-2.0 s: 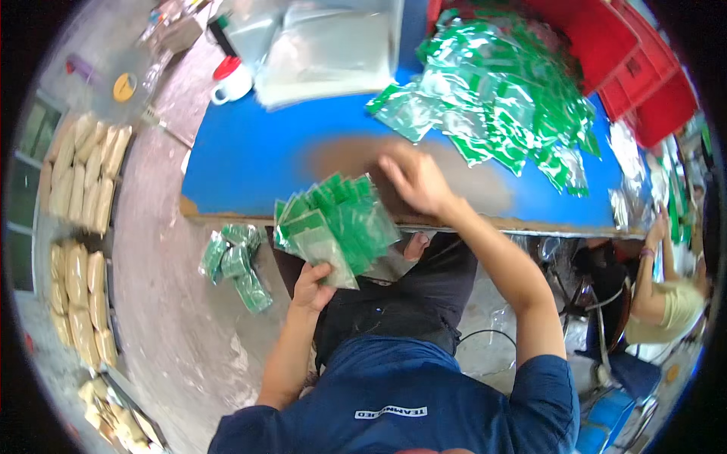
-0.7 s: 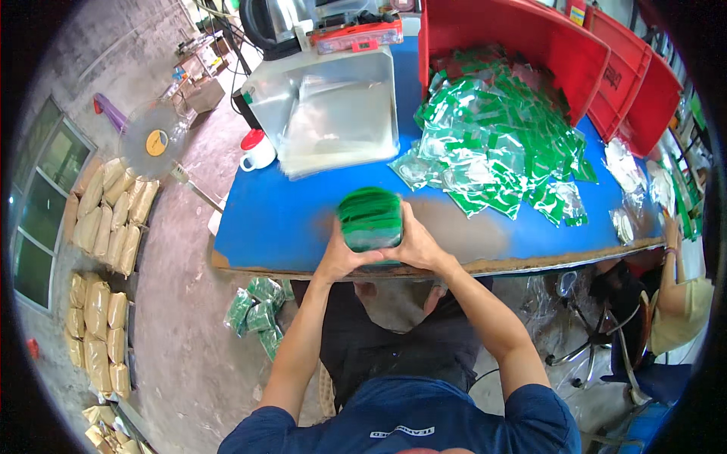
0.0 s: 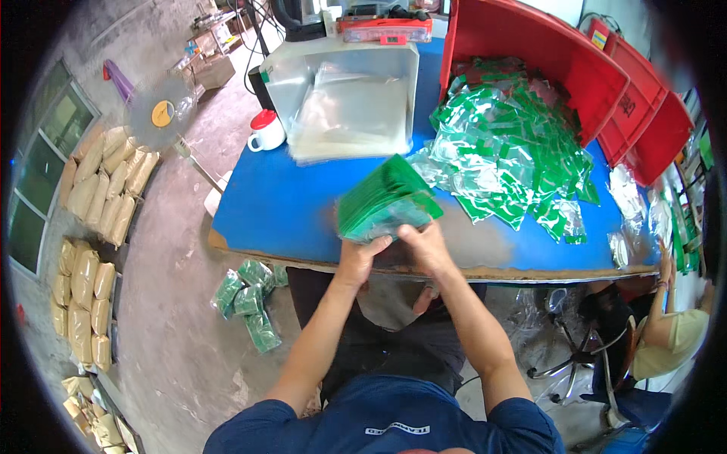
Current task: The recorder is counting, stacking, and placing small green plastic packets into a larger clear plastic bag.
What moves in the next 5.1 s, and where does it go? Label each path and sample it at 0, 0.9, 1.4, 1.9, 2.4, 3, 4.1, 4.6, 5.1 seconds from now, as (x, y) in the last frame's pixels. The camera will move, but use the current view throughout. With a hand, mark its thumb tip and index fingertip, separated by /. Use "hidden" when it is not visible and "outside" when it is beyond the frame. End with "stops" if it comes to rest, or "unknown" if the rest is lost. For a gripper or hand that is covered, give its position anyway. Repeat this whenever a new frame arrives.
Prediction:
stack of green packets: (386, 202) (384, 236) (401, 251) (458, 234) (439, 247) (430, 240) (438, 210) (412, 223) (398, 265)
large clear plastic bag: hidden hidden hidden hidden (355, 128) (363, 175) (419, 181) (416, 230) (394, 255)
left hand: (388, 244)/(363, 200) (395, 262)/(385, 212) (364, 218)/(366, 202) (378, 137)/(372, 140) (357, 132)/(350, 136) (365, 156)/(351, 161) (425, 215)/(417, 213) (471, 291)/(476, 276) (468, 183)/(476, 180)
right hand: (395, 228)/(408, 197) (391, 266)/(384, 197) (385, 240)/(391, 221) (485, 222)/(459, 215) (464, 229)/(448, 225) (452, 225)/(436, 225) (439, 196)/(436, 198) (415, 205)/(413, 204) (384, 255)/(387, 224)

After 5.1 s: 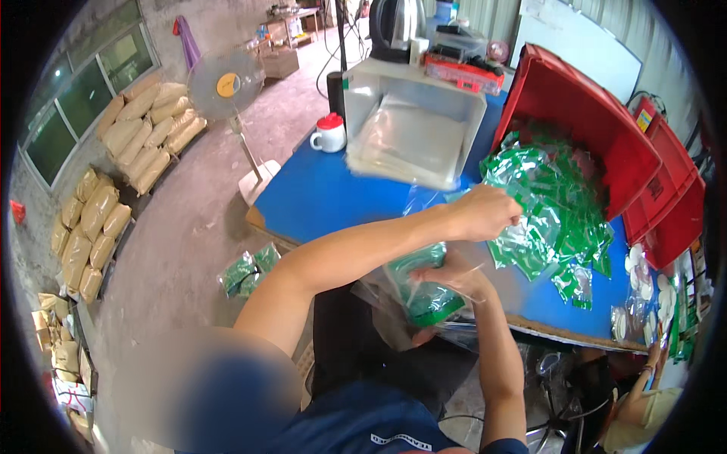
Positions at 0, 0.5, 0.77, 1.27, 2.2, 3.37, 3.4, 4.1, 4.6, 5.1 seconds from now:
stack of green packets: (425, 284) (451, 274) (438, 275) (425, 268) (398, 246) (417, 247) (413, 246) (408, 204) (409, 216) (402, 221)
large clear plastic bag: (426, 272) (467, 282) (447, 280) (439, 282) (416, 270) (409, 275) (406, 275) (409, 186) (417, 197) (408, 237)
left hand: (506, 225)/(512, 225) (382, 218)/(358, 194) (395, 241)/(412, 241) (383, 236)/(406, 242) (359, 236)/(370, 236) (387, 219)/(398, 213) (360, 222)/(372, 217) (342, 154)/(348, 148) (345, 154)/(354, 159) (312, 215)/(321, 207)
right hand: (417, 270)/(425, 245) (451, 258)/(448, 251) (442, 262)/(437, 254) (459, 225)/(431, 241) (447, 245)/(414, 243) (413, 342)/(402, 338) (448, 330)/(439, 325) (506, 180)/(504, 174) (490, 174)/(485, 174) (482, 269)/(476, 265)

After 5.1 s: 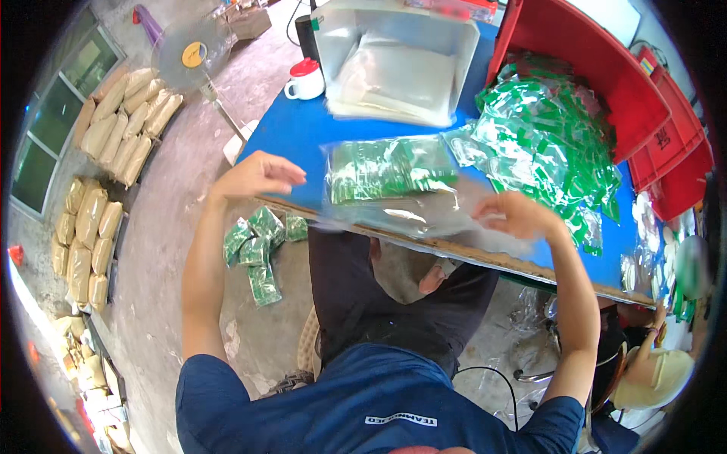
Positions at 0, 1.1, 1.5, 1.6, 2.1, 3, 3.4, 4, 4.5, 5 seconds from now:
stack of green packets: (390, 170) (382, 180) (329, 154) (328, 145) stops
large clear plastic bag: (398, 187) (387, 218) (331, 186) (327, 176) stops
stack of green packets: hidden hidden hidden hidden (396, 216) (396, 241) (394, 235) (388, 242) (373, 252) (387, 228)
left hand: (288, 178)/(298, 168) (377, 207)/(392, 180) (324, 176)/(336, 148) (320, 165)/(335, 140) (381, 242)/(392, 253) (392, 260)/(395, 254) (395, 251)/(397, 249) (392, 260)/(392, 250) (379, 273)/(380, 257) (381, 252)/(388, 233)
right hand: (484, 217)/(477, 213) (496, 184)/(511, 156) (472, 187)/(483, 156) (475, 186)/(486, 154) (407, 242)/(409, 235) (435, 212)/(432, 199) (437, 195)/(438, 177) (439, 244)/(449, 211) (432, 215)/(432, 202) (439, 214)/(406, 215)

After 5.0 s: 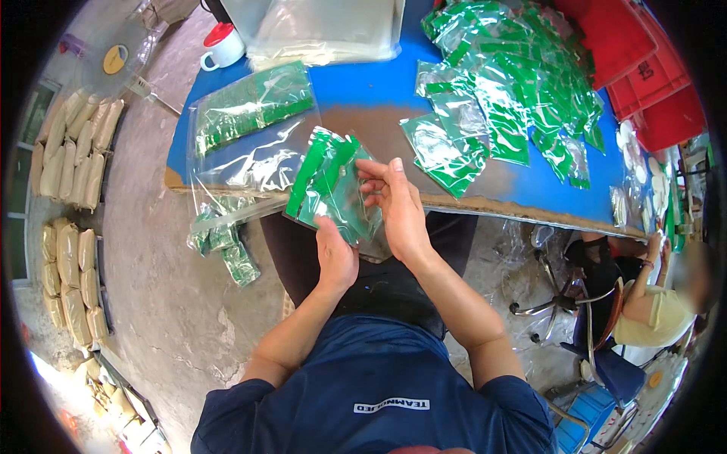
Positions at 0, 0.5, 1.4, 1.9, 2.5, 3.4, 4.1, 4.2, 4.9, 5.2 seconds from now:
stack of green packets: (335, 187) (323, 207) (358, 203) (343, 200) (359, 206) (349, 203) (347, 204) (348, 203) (340, 210) (359, 203)
left hand: (333, 217)/(340, 191) (337, 224)/(334, 203) (369, 237)/(367, 213) (345, 233)/(338, 207) (360, 244)/(357, 216) (346, 237)/(343, 212) (349, 234)/(348, 209) (349, 234)/(348, 208) (337, 242)/(343, 220) (352, 235)/(359, 211)
right hand: (393, 161)/(357, 167) (388, 184)/(406, 153) (436, 159)/(433, 156) (402, 120)/(413, 105) (446, 208)/(453, 180) (425, 106)/(446, 78) (389, 196)/(391, 188) (394, 160)/(395, 153) (421, 214)/(425, 188) (414, 182)/(409, 191)

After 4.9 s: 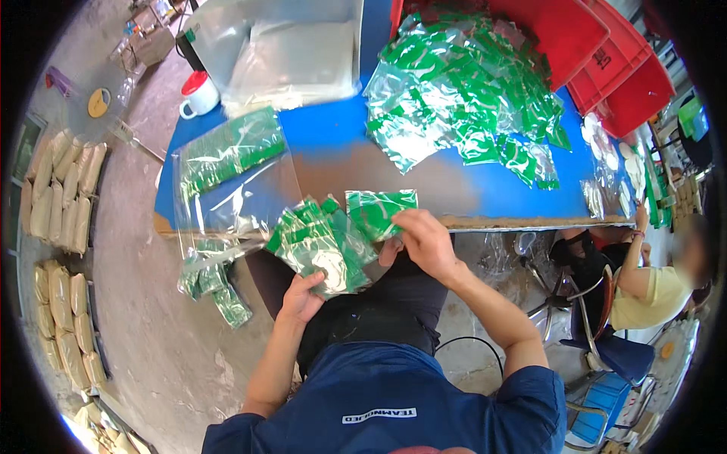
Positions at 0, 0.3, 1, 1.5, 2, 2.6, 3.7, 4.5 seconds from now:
stack of green packets: (320, 244) (337, 235) (323, 235) (314, 236) (324, 239) (325, 241) (345, 233) (321, 238)
left hand: (321, 274)/(325, 254) (333, 266)/(339, 243) (324, 263)/(323, 242) (305, 268)/(311, 247) (330, 264)/(325, 245) (318, 268)/(329, 249) (337, 269)/(340, 244) (325, 268)/(324, 244)
right hand: (394, 238)/(395, 214) (385, 210)/(382, 219) (375, 164)/(380, 161) (430, 175)/(435, 147) (402, 171)/(420, 147) (380, 194)/(371, 199) (420, 162)/(428, 156) (366, 210)/(355, 205)

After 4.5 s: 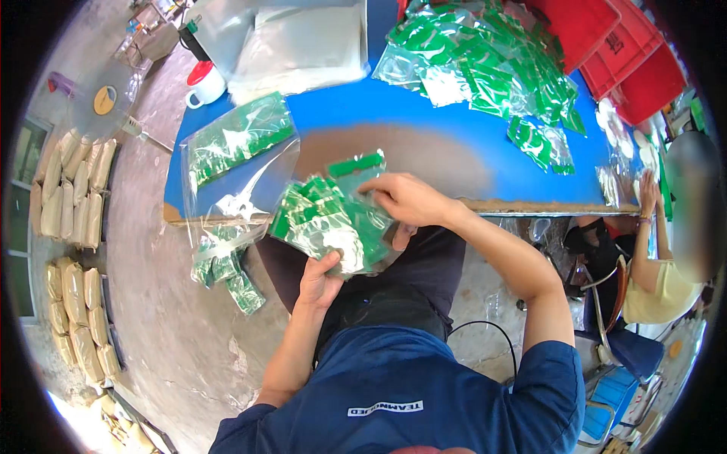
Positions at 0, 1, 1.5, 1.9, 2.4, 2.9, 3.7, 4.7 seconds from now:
stack of green packets: (332, 224) (320, 231) (336, 223) (333, 225) (342, 234) (363, 225) (345, 229) (363, 149)
left hand: (335, 254)/(335, 229) (318, 270)/(326, 244) (327, 262)/(330, 240) (318, 261)/(340, 238) (325, 270)/(344, 250) (339, 260)/(356, 241) (332, 269)/(346, 242) (366, 189)/(330, 121)
right hand: (377, 194)/(366, 190) (380, 148)/(385, 137) (431, 130)/(454, 106) (397, 198)/(392, 198) (448, 219)/(446, 195) (526, 137)/(544, 142) (437, 163)/(455, 132) (369, 190)/(388, 122)

